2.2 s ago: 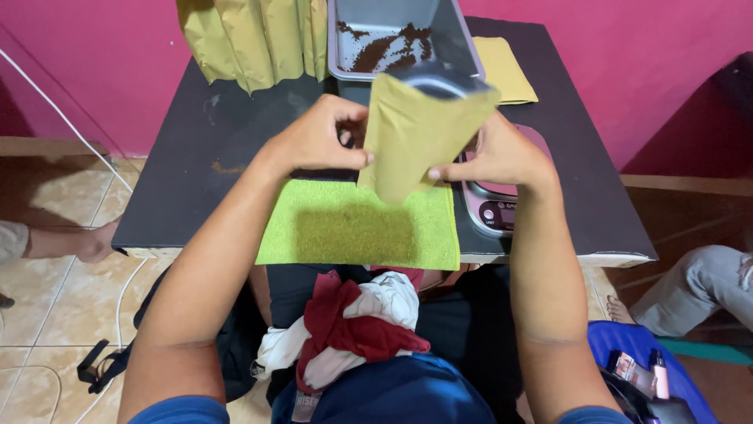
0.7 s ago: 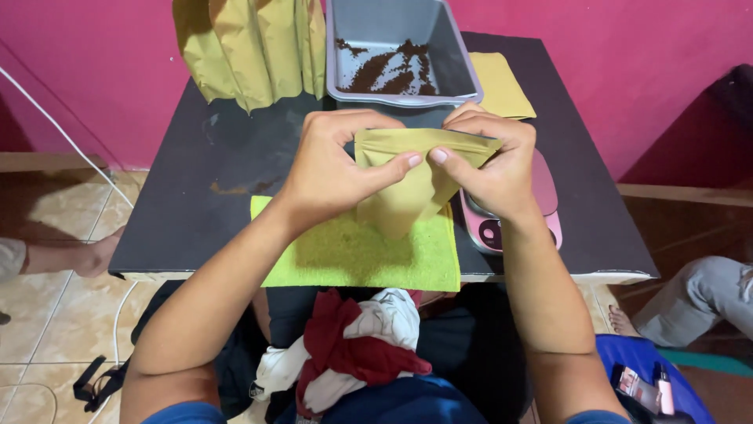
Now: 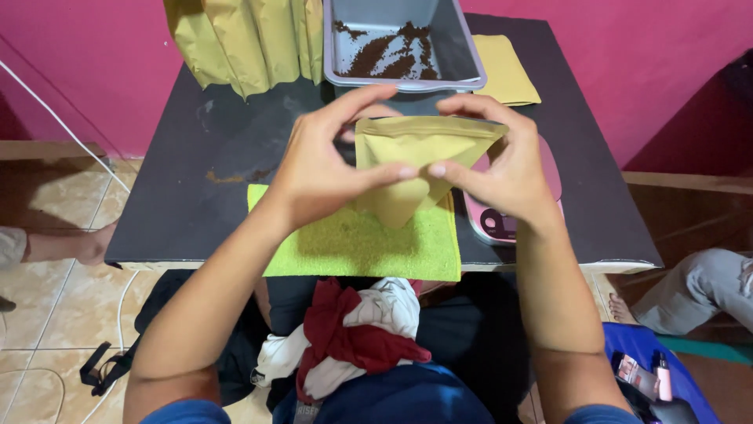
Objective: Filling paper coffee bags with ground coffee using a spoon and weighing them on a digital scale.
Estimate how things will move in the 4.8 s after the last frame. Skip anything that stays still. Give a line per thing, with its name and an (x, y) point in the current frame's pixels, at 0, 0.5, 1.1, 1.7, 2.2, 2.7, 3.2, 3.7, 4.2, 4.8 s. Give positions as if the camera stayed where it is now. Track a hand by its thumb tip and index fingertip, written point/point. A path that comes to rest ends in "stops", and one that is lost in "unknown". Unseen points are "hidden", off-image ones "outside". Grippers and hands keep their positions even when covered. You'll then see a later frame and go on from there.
yellow-brown paper coffee bag: (411, 165) (427, 169) (416, 214) (422, 154) (406, 164) (400, 166) (401, 171) (408, 172) (405, 163) (410, 163)
left hand: (407, 168)/(398, 110) (368, 190)/(370, 193) (356, 207)/(361, 217) (358, 207)/(362, 211) (361, 211)/(359, 217) (359, 209)/(357, 217) (363, 207)/(362, 216) (365, 204)/(365, 211) (361, 208)/(361, 217) (367, 206)/(364, 218)
right hand: (432, 165)/(443, 124) (455, 198)/(452, 189) (440, 206)/(439, 211) (422, 212)/(423, 214) (418, 215)/(429, 230) (416, 215)/(428, 231) (425, 211)/(437, 234) stops

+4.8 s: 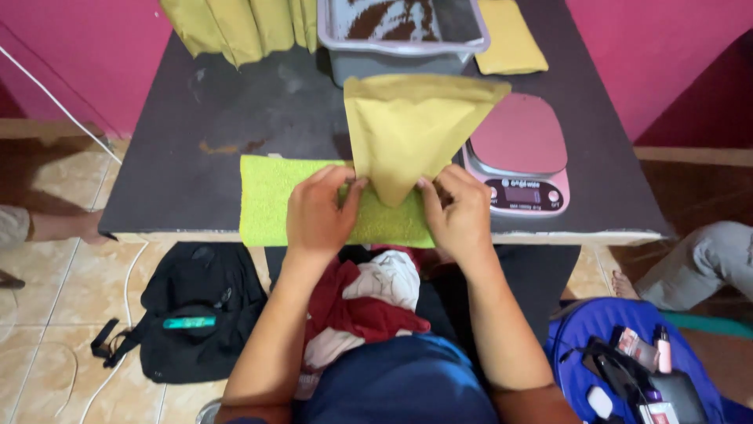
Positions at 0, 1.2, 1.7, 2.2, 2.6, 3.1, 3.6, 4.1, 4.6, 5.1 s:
yellow-brown paper coffee bag: (407, 132) (405, 131) (422, 131) (405, 129) (405, 126) (415, 133) (400, 132) (402, 135) (403, 130) (406, 130)

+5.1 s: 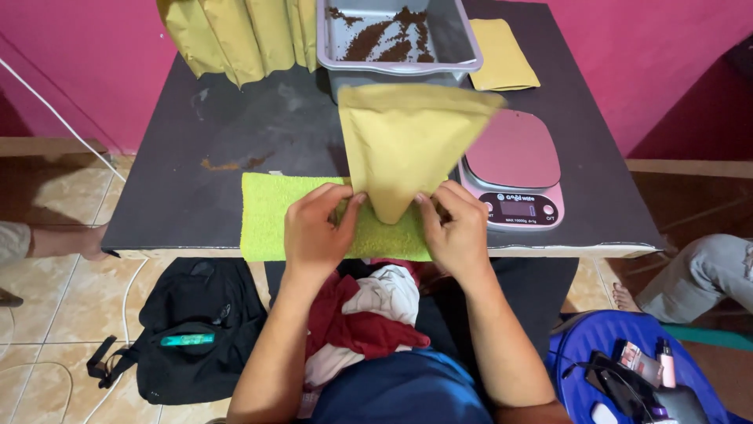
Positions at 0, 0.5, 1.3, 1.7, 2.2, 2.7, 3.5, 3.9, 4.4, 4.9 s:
yellow-brown paper coffee bag: (404, 145) (403, 149) (403, 151) (402, 148) (409, 148) (402, 150) (401, 149) (406, 167) (400, 154) (401, 151)

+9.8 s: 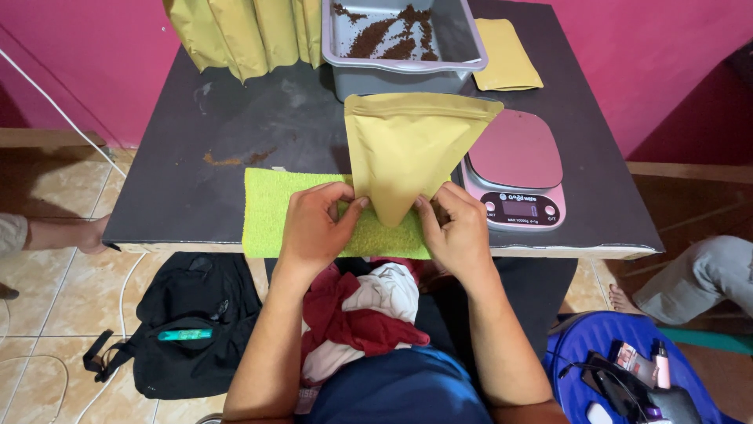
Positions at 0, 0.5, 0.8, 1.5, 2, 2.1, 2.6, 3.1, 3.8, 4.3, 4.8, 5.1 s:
left hand: (363, 202)/(358, 211) (362, 202)/(358, 210) (362, 201)/(359, 209) (361, 201)/(357, 208) (376, 152)/(357, 122) (386, 135)/(370, 108) (388, 117)/(380, 121) (407, 119)/(401, 111) (397, 120)/(397, 114) (417, 121)/(414, 111) (418, 127)/(416, 110) (384, 121)/(384, 107)
right hand: (416, 196)/(432, 222) (417, 197)/(431, 221) (417, 196)/(431, 221) (418, 197)/(429, 221) (483, 148)/(487, 120) (485, 130)/(486, 106) (466, 117)/(469, 117) (450, 112)/(454, 107) (447, 116)/(453, 114) (429, 119)/(435, 116) (427, 124)/(432, 121) (459, 115)/(465, 108)

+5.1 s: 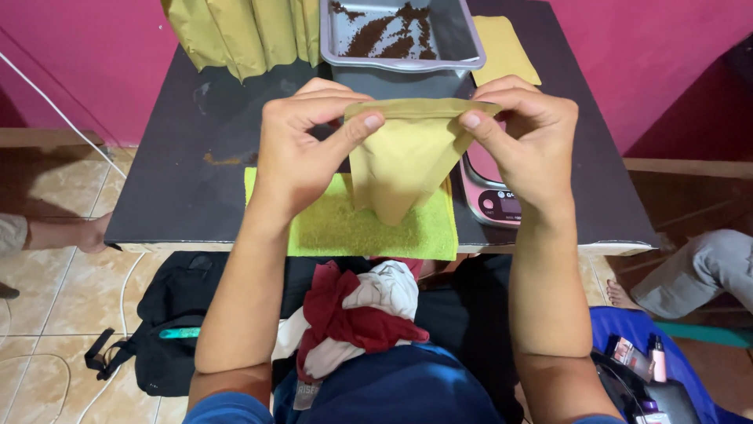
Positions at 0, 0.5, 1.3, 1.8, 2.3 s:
yellow-brown paper coffee bag: (406, 155) (408, 155) (418, 116) (355, 18) (294, 59)
left hand: (385, 121)/(384, 107) (383, 138)/(377, 97) (410, 150)/(398, 133) (358, 42)/(353, 7) (301, 54)/(278, 52)
right hand: (459, 114)/(465, 108) (465, 129)/(477, 84) (419, 155)/(422, 123) (441, 36)/outside (475, 67)/(496, 82)

